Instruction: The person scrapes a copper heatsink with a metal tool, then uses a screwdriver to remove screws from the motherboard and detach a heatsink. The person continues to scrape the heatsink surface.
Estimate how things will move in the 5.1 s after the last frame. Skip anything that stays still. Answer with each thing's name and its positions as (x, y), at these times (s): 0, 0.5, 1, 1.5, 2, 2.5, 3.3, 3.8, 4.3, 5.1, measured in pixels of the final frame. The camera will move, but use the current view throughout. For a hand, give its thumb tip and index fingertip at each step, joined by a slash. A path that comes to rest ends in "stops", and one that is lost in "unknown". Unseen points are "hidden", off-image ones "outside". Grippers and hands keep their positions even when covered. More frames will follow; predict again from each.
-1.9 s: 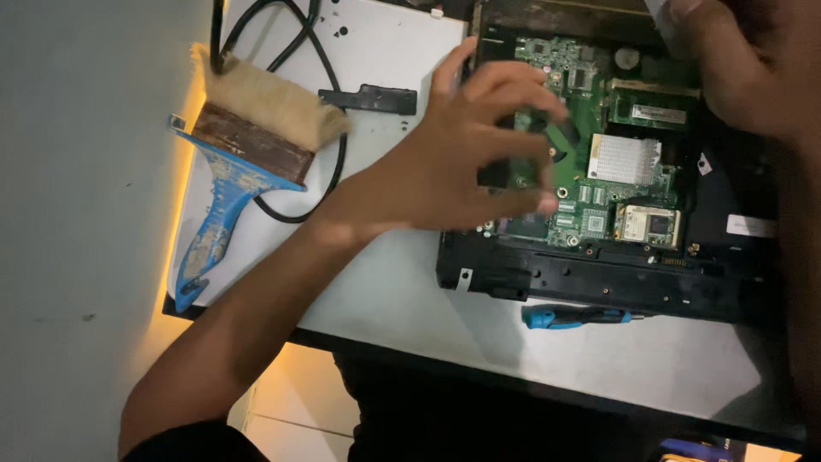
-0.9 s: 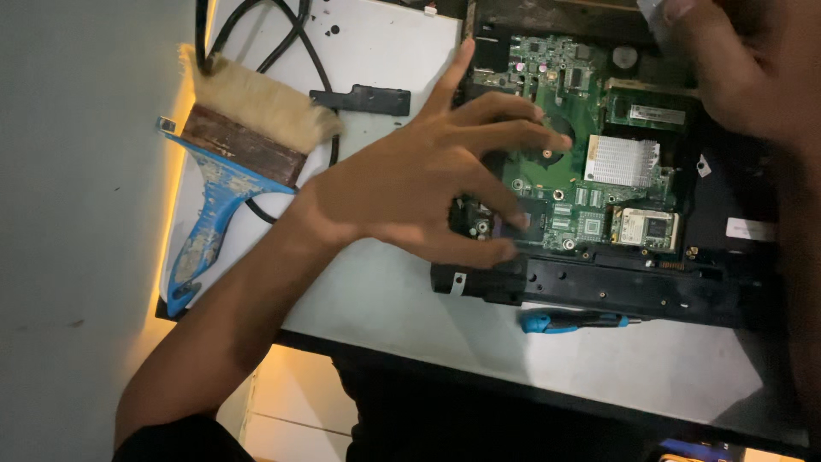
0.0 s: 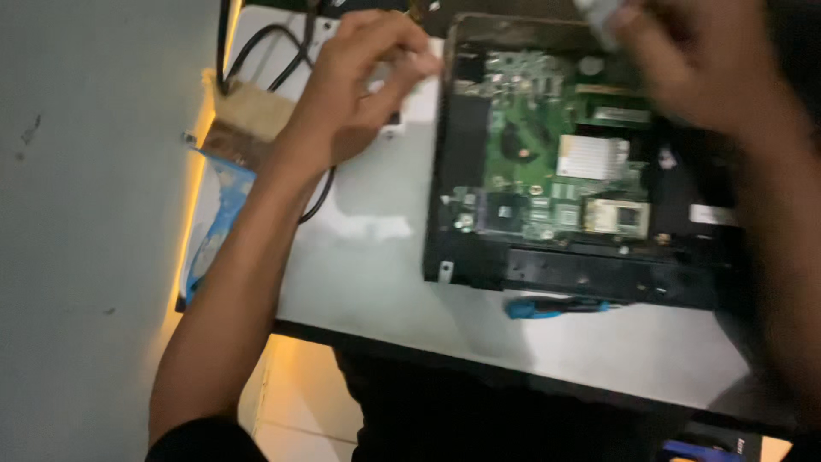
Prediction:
flat metal scraper: (598, 15) (724, 165) outside outside outside outside (791, 103) (755, 119) (740, 131) (732, 135)
copper heatsink: hidden outside outside outside outside (703, 186) (758, 174) (709, 183) (692, 184) (688, 185)
left hand: (433, 59)/(416, 75) (674, 206)/(606, 227) outside outside outside (666, 155)/(644, 177) (696, 163)/(678, 157) (645, 216)/(680, 166) (641, 218)/(667, 160) (637, 218)/(666, 168)
right hand: (624, 18)/(622, 25) (760, 232)/(757, 236) outside outside outside (730, 137)/(733, 138) (728, 153)/(722, 159) (697, 169)/(711, 177) (686, 178)/(689, 173) (684, 184)/(684, 179)

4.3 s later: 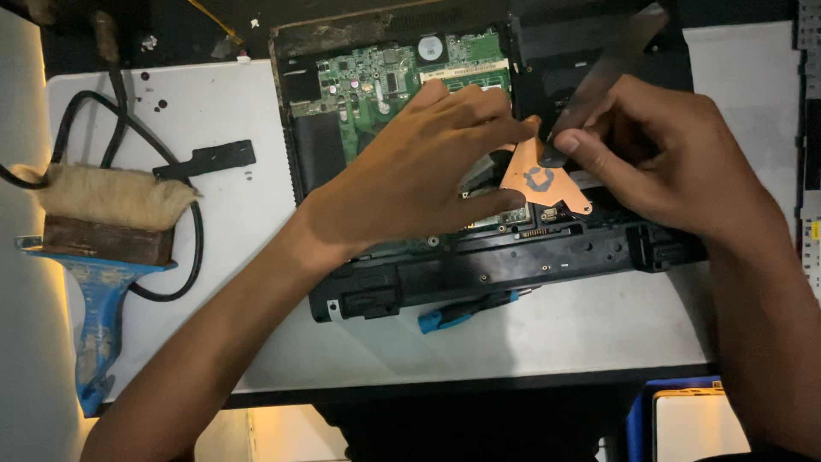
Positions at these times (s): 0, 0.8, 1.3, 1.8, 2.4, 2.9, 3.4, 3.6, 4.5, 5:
flat metal scraper: (600, 85) (594, 91) (595, 94) (614, 79) (603, 85) (607, 103) (609, 109) (610, 110) (623, 113) (634, 121)
left hand: (524, 201)/(534, 134) (522, 202)/(534, 144) (523, 200)/(532, 138) (532, 212)/(525, 154) (530, 210)/(519, 161) (530, 211)/(521, 161) (529, 211)/(520, 163) (529, 211)/(523, 161) stops
right hand: (565, 145)/(566, 139) (563, 153)/(564, 146) (563, 153)/(563, 147) (572, 147)/(583, 152) (566, 153)/(574, 148) (568, 164)/(568, 161) (567, 165)/(577, 168) (568, 167)/(580, 171) (572, 169)/(590, 173) (573, 173)/(580, 167)

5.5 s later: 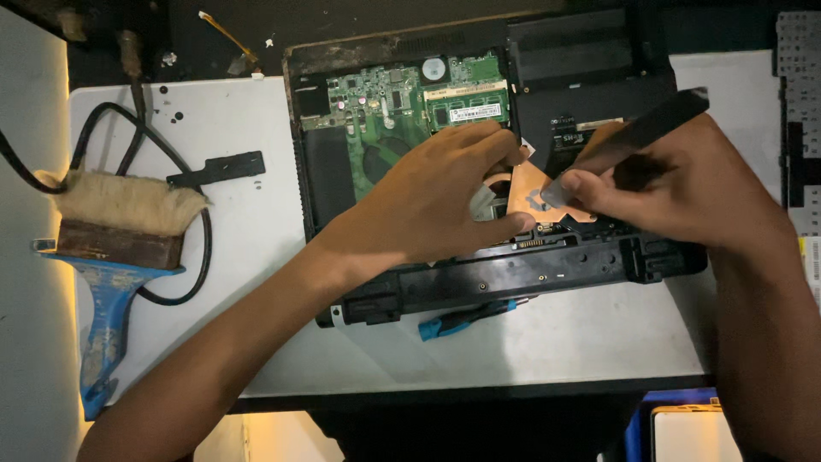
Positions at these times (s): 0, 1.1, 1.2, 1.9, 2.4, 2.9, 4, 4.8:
flat metal scraper: (623, 141) (655, 114) (642, 122) (623, 135) (621, 138) (617, 142) (617, 143) (613, 132)
right hand: (563, 189)/(565, 196) (588, 145)/(601, 176) (578, 154)/(586, 171) (565, 169)/(558, 171) (562, 168)/(557, 178) (557, 171)/(565, 189) (555, 174)/(562, 190) (557, 172)/(550, 168)

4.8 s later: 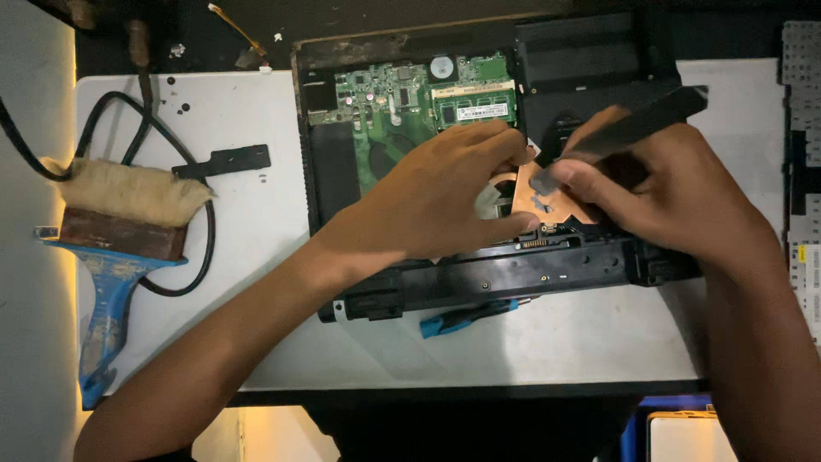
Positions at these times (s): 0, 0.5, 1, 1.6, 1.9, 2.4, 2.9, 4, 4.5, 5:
flat metal scraper: (620, 135) (602, 144) (603, 145) (607, 124) (570, 121) (563, 132) (568, 135) (577, 148) (584, 148) (610, 112)
right hand: (562, 173)/(555, 169) (562, 163)/(567, 189) (558, 160)/(574, 198) (554, 164)/(546, 170) (544, 169)/(543, 166) (541, 175)/(546, 171) (541, 176)/(547, 182) (539, 178)/(575, 211) (542, 174)/(577, 209) (576, 161)/(575, 168)

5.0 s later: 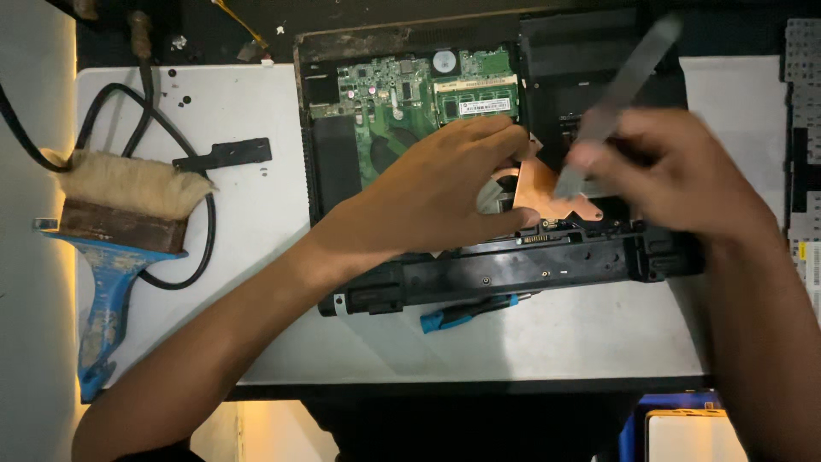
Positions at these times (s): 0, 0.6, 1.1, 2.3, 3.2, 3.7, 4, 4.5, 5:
flat metal scraper: (613, 108) (664, 87) (660, 92) (632, 71) (662, 63) (676, 92) (698, 100) (595, 118) (625, 88)
left hand: (535, 216)/(525, 173) (577, 205)/(553, 140) (545, 152)/(539, 166) (217, 175)/(230, 178) (610, 190)/(586, 150) (598, 177)/(586, 159) (537, 127)/(544, 147) (490, 227)/(475, 157) (559, 210)/(549, 151)
right hand: (578, 157)/(577, 164) (598, 125)/(597, 147) (597, 124)/(593, 146) (604, 83)/(609, 109) (597, 127)/(611, 144) (589, 153)/(594, 154) (608, 128)/(604, 136) (557, 163)/(550, 155) (584, 125)/(576, 152)

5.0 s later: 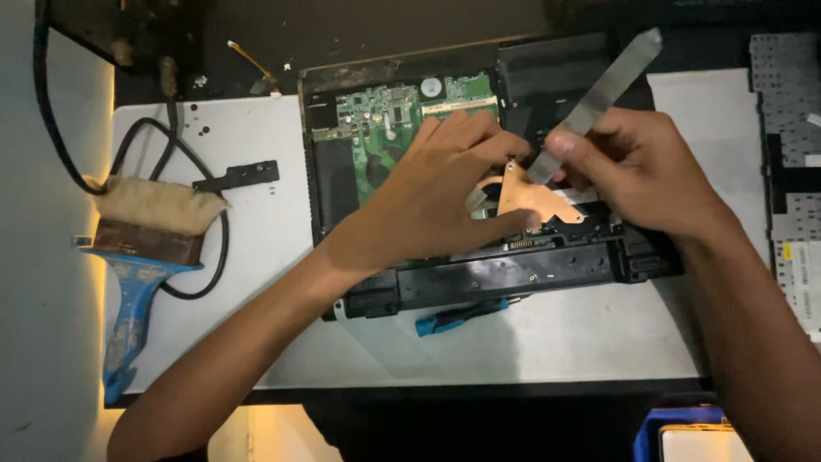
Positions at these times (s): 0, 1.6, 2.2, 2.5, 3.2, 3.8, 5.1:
flat metal scraper: (594, 107) hidden (587, 106) (576, 115) (557, 133) (549, 142) (618, 61)
left hand: (538, 218)/(527, 165) (241, 200)/(236, 206) (504, 221)/(492, 166) (517, 225)/(504, 175) (521, 228)/(507, 178) (514, 217)/(508, 179) (537, 184)/(514, 180)

